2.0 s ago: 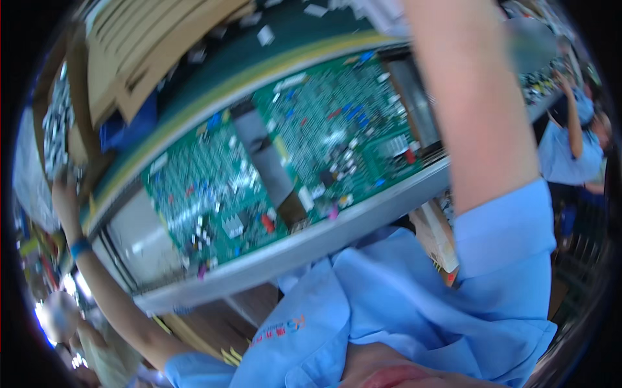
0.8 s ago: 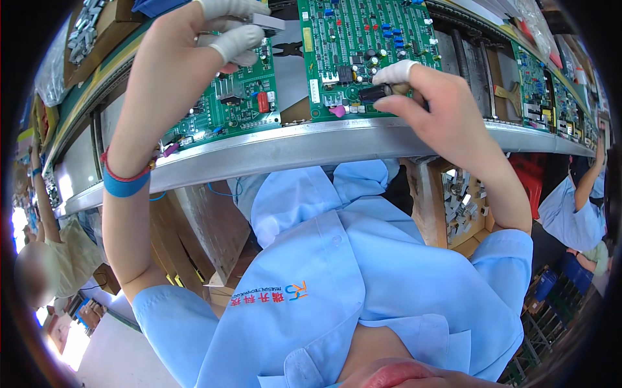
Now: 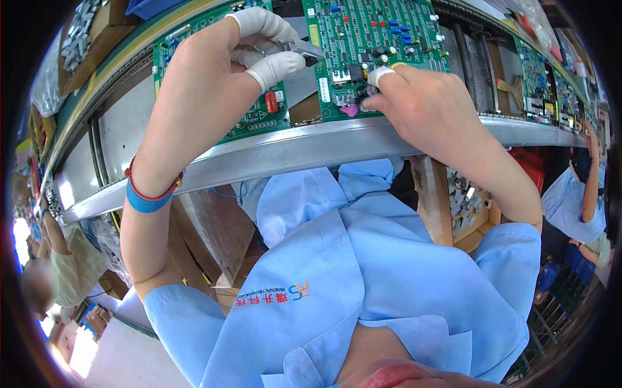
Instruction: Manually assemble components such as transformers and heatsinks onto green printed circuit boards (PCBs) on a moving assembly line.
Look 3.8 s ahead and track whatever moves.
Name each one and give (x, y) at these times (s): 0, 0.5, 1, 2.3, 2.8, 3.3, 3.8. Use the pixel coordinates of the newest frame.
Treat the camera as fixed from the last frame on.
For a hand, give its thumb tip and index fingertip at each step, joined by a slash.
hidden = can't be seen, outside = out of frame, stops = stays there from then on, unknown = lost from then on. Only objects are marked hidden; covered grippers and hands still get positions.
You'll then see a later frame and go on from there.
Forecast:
white rectangular ceramic component: (308, 49) hidden hidden hidden hidden hidden (415, 102)
black cylindrical capacitor: hidden (474, 80) (464, 87) (460, 23) hidden hidden hidden
left hand: (283, 63)/(284, 45) (390, 95)/(398, 77) unknown
right hand: (373, 102)/(392, 95) (448, 82)/(440, 53) (455, 98)/(444, 72) (478, 20)/outside (470, 4)/(452, 9) unknown

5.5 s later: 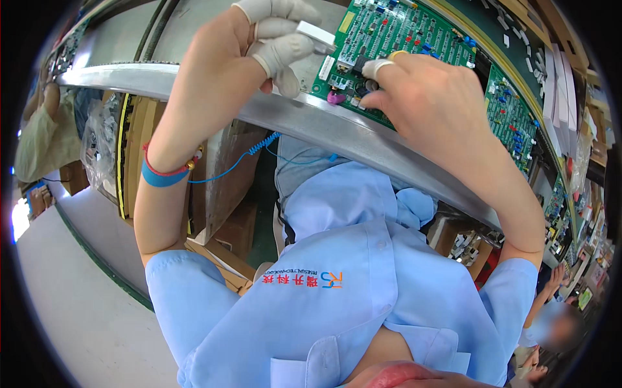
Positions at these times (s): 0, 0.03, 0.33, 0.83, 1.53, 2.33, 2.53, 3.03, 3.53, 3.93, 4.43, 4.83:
white rectangular ceramic component: (316, 35) (317, 40) (372, 93) hidden hidden (385, 110) stops
yellow and black transformer: hidden hidden hidden hidden hidden hidden hidden hidden hidden hidden (104, 180) (265, 117)
left hand: (293, 47)/(301, 35) (295, 53)/(305, 39) (392, 86)/(404, 72) (357, 92)/(365, 80) (404, 117)/(412, 112) (370, 97)/(402, 63) (269, 83)/(278, 42) (117, 217)/(113, 212) (151, 206)/(144, 216) (132, 198)/(129, 199) (96, 179)/(102, 161) (211, 101)/(279, 73)
right hand: (385, 95)/(394, 86) (384, 96)/(396, 85) (457, 112)/(456, 79) (475, 133)/(478, 108) (463, 155)/(471, 125) (335, 367)/(320, 354) (345, 366)/(327, 354) (473, 205)/(462, 170) (543, 212)/(555, 197) (477, 262)/(480, 260) (469, 231)/(477, 232) (518, 272)/(529, 254)

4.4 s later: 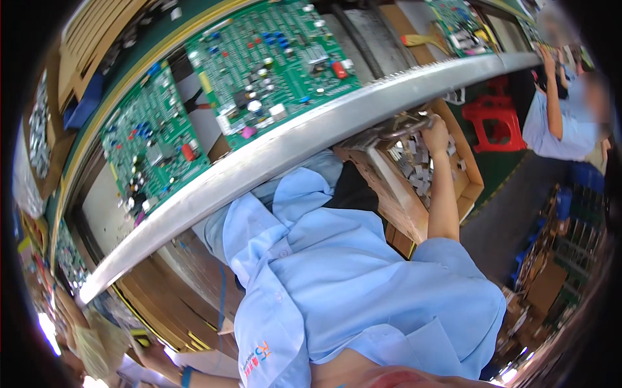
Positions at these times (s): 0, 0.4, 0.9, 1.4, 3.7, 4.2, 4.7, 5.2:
yellow and black transformer: (142, 339) (114, 280) (140, 191) (145, 190) (292, 70) (289, 75) (299, 76) (299, 76)
small aluminum heatsink with transistor: hidden (487, 102) (312, 83) (286, 102) (245, 105) (245, 105) (245, 105) hidden
left hand: (137, 342)/(133, 331) (99, 293)/(101, 265) (133, 226)/(138, 165) (142, 220)/(131, 162) (281, 97)/(289, 37) (270, 93)/(289, 37) (244, 78)/(230, 2) (137, 198)/(105, 175)
right hand: (422, 123)/(431, 116) (487, 118)/(480, 85) (316, 88)/(295, 56) (295, 95)/(281, 82) unknown

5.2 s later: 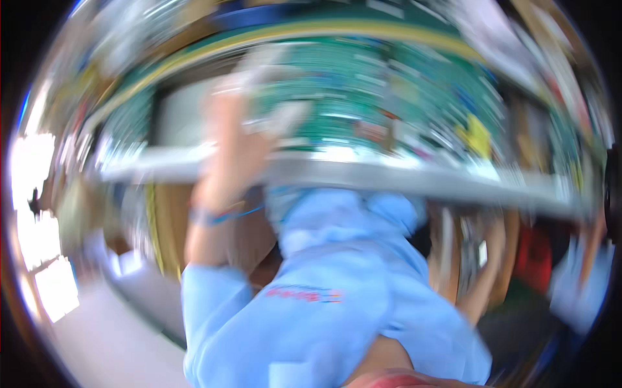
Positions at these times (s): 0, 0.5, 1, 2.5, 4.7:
yellow and black transformer: hidden hidden hidden (136, 209) (352, 111)
left hand: (297, 112)/(283, 67) (166, 236)/(155, 231) (160, 243)/(159, 241) (126, 209)/(125, 196) (328, 122)/(372, 69)
right hand: (482, 226)/(487, 216) (498, 131)/(499, 114) (583, 185)/(586, 174) (334, 121)/(332, 111) (416, 43)/(416, 16)

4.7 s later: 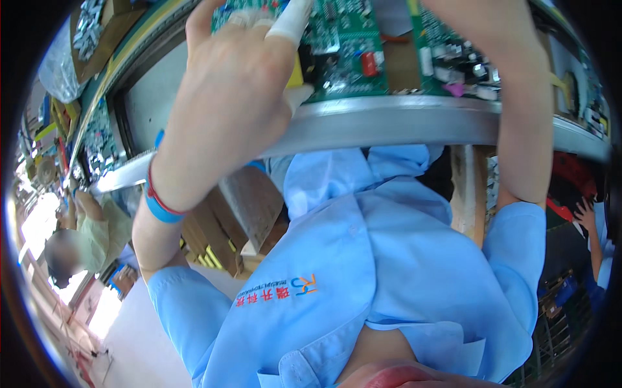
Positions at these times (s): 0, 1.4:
yellow and black transformer: (297, 68) (319, 64)
left hand: (274, 90)/(305, 4) (226, 387)/outside
right hand: outside (192, 102)/(235, 75)

